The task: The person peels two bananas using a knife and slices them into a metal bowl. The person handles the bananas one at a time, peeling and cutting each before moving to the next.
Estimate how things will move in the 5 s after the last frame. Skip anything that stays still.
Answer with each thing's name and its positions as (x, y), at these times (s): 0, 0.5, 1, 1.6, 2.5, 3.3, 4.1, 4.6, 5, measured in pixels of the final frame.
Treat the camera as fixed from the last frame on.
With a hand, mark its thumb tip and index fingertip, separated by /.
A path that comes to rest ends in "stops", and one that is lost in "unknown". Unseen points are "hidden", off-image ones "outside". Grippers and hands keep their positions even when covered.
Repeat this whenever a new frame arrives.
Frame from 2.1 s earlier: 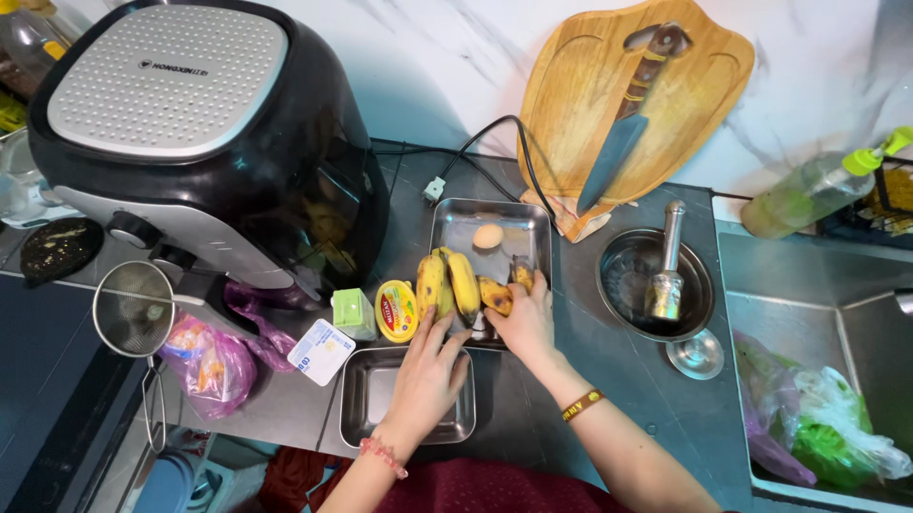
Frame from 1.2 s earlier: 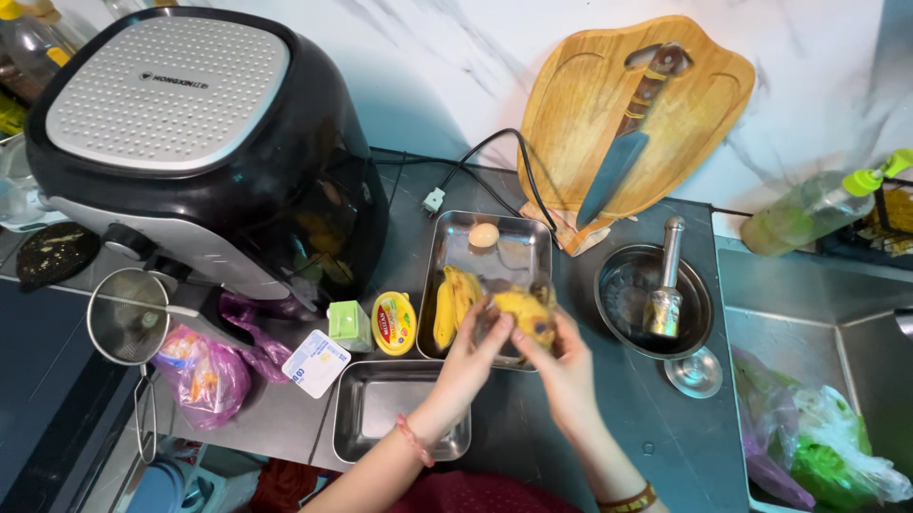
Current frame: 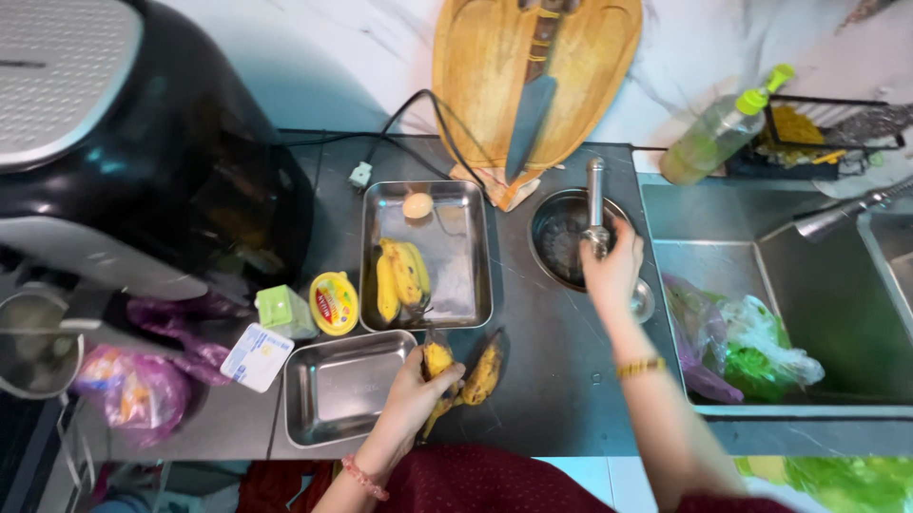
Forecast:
spotted ripe banana: (438, 362) (413, 372) (400, 370) (407, 356) (403, 358) (493, 374) (537, 280) (525, 343) (528, 359)
metal pestle: (596, 214) (555, 203) (448, 259) stops
large knife with wooden handle: (535, 86) (535, 86) (535, 86) (535, 86) (534, 91) (706, 245) (745, 352) (747, 230) (776, 242)
round metal bowl: (576, 239) (576, 239) (576, 239) (576, 239) (576, 239) (576, 239) (587, 241) (570, 291) (577, 312)
left hand: (461, 367)/(450, 358) (434, 372)/(419, 362) (424, 369)/(411, 360) (432, 357)/(417, 345) (431, 357)/(414, 345) (523, 384)/(505, 371) (566, 280)/(547, 281) (556, 332)/(535, 323) (558, 353)/(539, 344)
right hand: (590, 244)/(611, 221) (541, 224)/(565, 197) (431, 273)/(457, 250) (545, 72)/(555, 69) (530, 23)/(568, 13) (739, 353)/(738, 344) (666, 381)/(676, 377) (670, 281)/(680, 269) (725, 304)/(729, 297)

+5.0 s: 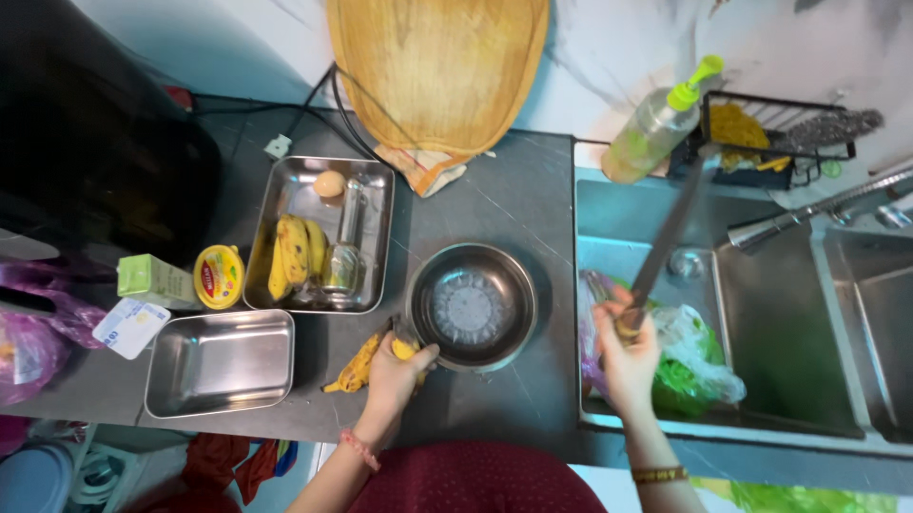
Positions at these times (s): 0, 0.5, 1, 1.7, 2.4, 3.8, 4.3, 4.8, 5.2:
spotted ripe banana: (405, 349) (434, 363) (447, 363) (492, 347) (505, 322) (323, 215) (440, 254) (469, 252) (478, 261)
large knife with wooden handle: (662, 249) (595, 332) (471, 352) (506, 324) (585, 284) (747, 227) (618, 201) (614, 190) (564, 231)
left hand: (437, 346)/(422, 335) (450, 379)/(437, 333) (469, 376)/(463, 343) (489, 366)/(489, 326) (522, 347)/(522, 299) (295, 216)/(322, 197) (424, 249)/(440, 250) (454, 254)/(461, 244) (477, 283)/(467, 242)
right hand: (604, 311)/(611, 304) (570, 385)/(562, 367) (497, 415)/(528, 337) (515, 389)/(526, 333) (611, 335)/(562, 344) (777, 260)/(727, 268) (624, 203)/(617, 231) (615, 207)/(613, 205) (583, 282)/(553, 240)

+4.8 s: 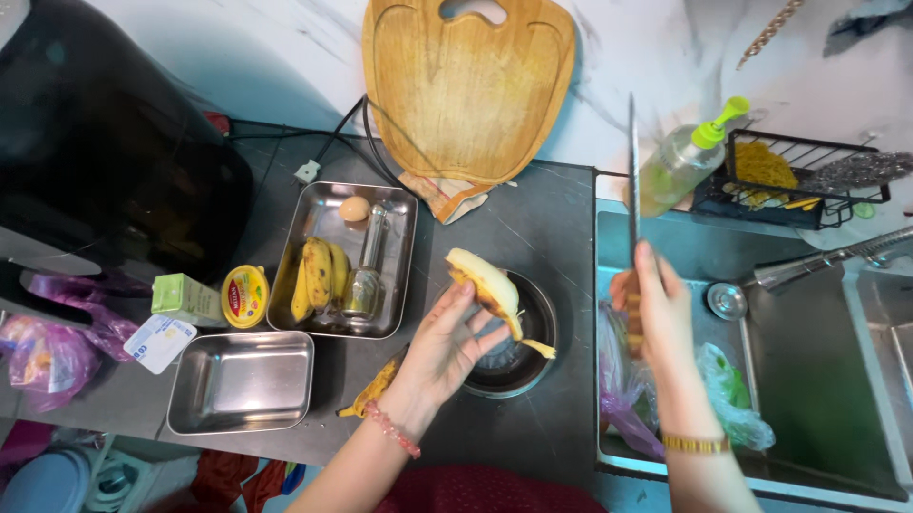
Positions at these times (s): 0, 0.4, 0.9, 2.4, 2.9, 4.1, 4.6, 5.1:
spotted ripe banana: (486, 285) (495, 295) (508, 335) (500, 326) (451, 277) (384, 247) (464, 280) (500, 281)
large knife with wooden handle: (633, 228) (583, 271) (505, 304) (562, 291) (619, 289) (781, 253) (632, 294) (501, 330)
left hand: (471, 287)/(478, 277) (493, 318)/(485, 276) (511, 369)/(514, 315) (487, 351)/(492, 303) (422, 280)/(458, 254) (379, 260)/(391, 225) (460, 278)/(466, 263) (484, 278)/(509, 266)
right hand: (635, 245)/(632, 242) (601, 327)/(571, 279) (551, 379)/(535, 307) (586, 323)/(526, 335) (640, 320)/(585, 325) (791, 293)/(714, 273) (641, 274)/(677, 260) (536, 381)/(529, 310)

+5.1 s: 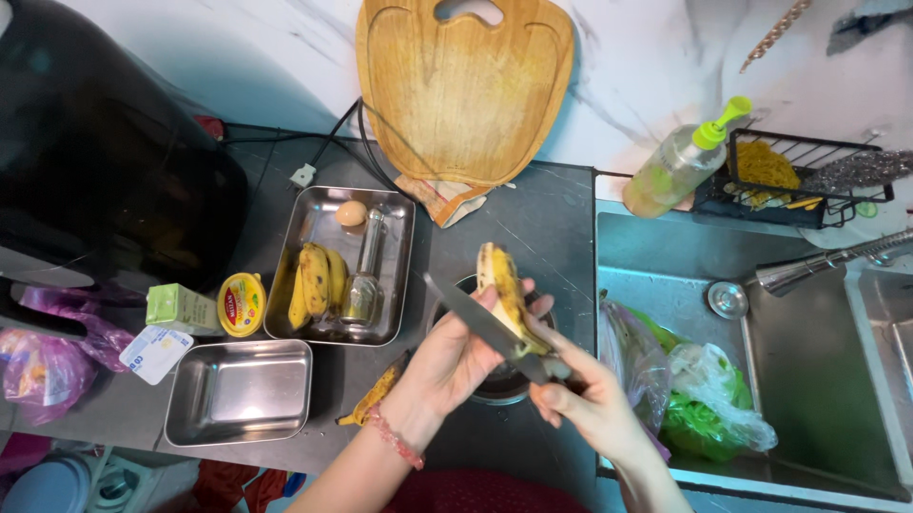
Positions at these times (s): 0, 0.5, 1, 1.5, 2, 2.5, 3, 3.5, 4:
spotted ripe banana: (501, 289) (509, 348) (505, 338) (518, 309) (522, 309) (531, 313) (532, 310) (531, 327) (537, 327)
large knife with wooden handle: (502, 339) (652, 297) (704, 215) (490, 353) (488, 343) (490, 347) (489, 336) (497, 327) (497, 331)
left hand: (485, 287)/(510, 273) (502, 361)/(539, 333) (512, 358)/(526, 320) (524, 355)/(517, 287) (530, 368)/(514, 286) (539, 384)/(523, 299) (539, 379)/(525, 296) (543, 385)/(547, 349) (544, 389)/(544, 368)
right hand: (538, 392)/(531, 318) (665, 353)/(587, 340) (730, 235)/(710, 254) (541, 403)/(547, 327) (538, 400)/(542, 331) (544, 403)/(549, 328) (539, 393)/(549, 328) (547, 385)/(554, 324) (552, 389)/(565, 314)

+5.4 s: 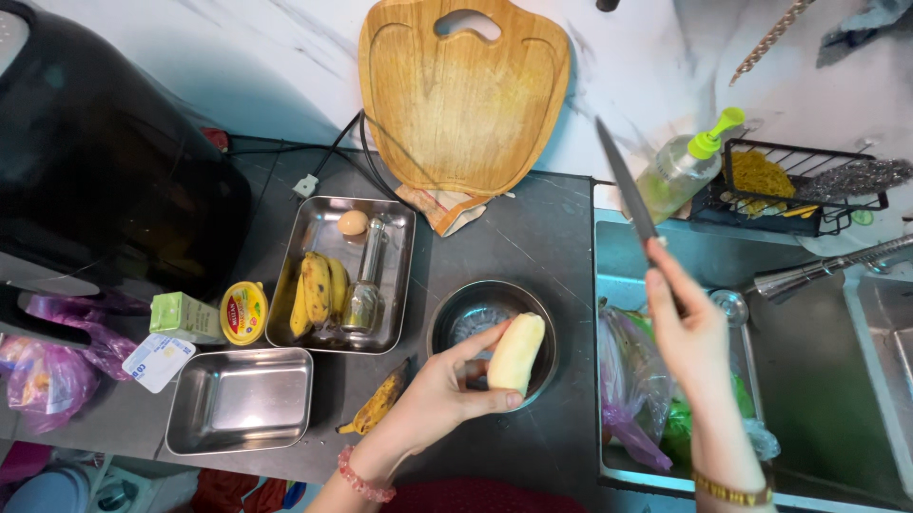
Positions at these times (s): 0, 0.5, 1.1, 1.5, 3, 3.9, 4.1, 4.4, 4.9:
spotted ripe banana: (516, 353) (495, 328) (479, 307) (488, 310) (501, 341) (510, 355) (502, 345) (502, 345) (501, 328)
large knife with wooden handle: (642, 221) (675, 206) (447, 374) (447, 362) (596, 267) (677, 280) (687, 198) (667, 213) (626, 242)
left hand: (519, 403)/(515, 322) (503, 334)/(501, 301) (469, 288)/(515, 286) (476, 289)/(532, 289) (500, 335)/(520, 301) (518, 365)/(529, 329) (507, 349)/(515, 309) (499, 335)/(512, 317) (485, 320)/(505, 303)
right hand: (648, 278)/(649, 241) (685, 232)/(700, 212) (499, 420)/(509, 340) (494, 418)/(507, 339) (633, 337)/(594, 298) (662, 310)/(660, 257) (701, 243)/(698, 213) (680, 224)/(711, 212) (637, 293)/(641, 244)

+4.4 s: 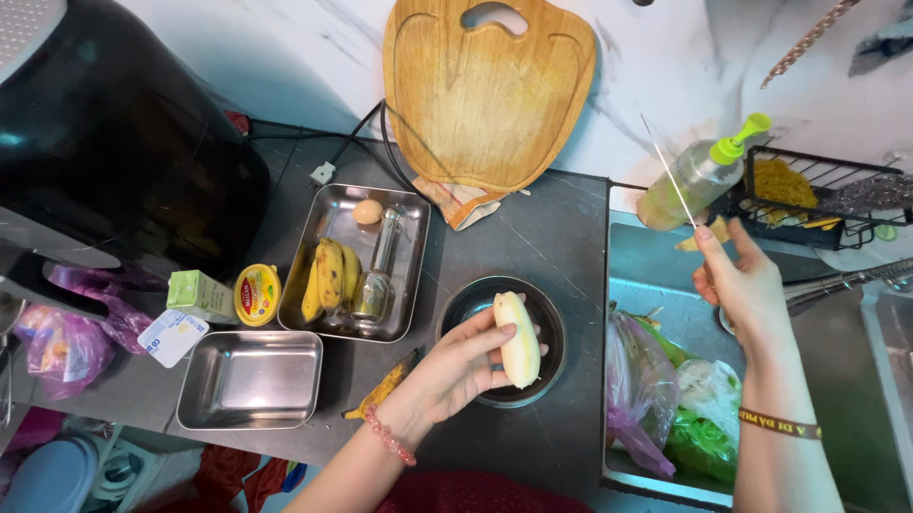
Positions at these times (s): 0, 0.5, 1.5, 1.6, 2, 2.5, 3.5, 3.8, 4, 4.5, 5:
spotted ripe banana: (516, 339) (516, 322) (528, 365) (530, 348) (522, 340) (511, 339) (484, 342) (477, 351) (484, 358) (474, 355) (483, 363)
large knife with wooden handle: (689, 217) (646, 244) (533, 317) (562, 278) (693, 211) (735, 215) (511, 346) (511, 353) (512, 348) (503, 360) (510, 330)
left hand: (514, 328)/(527, 312) (501, 312)/(521, 298) (511, 338)/(526, 330) (520, 338)/(547, 313) (523, 342)/(528, 291) (510, 338)/(510, 286) (492, 339)/(497, 321) (488, 355)/(482, 332) (494, 366)/(492, 339) (490, 356)/(479, 332) (501, 368)/(501, 340)
right hand: (702, 228)/(733, 219) (655, 295)/(661, 246) (584, 384)/(587, 315) (610, 358)/(617, 289) (704, 244)/(737, 203) (746, 222)/(758, 203) (542, 391)/(548, 354) (543, 398)/(545, 368) (543, 387)/(539, 365) (538, 396)/(537, 365) (535, 363)/(534, 348)

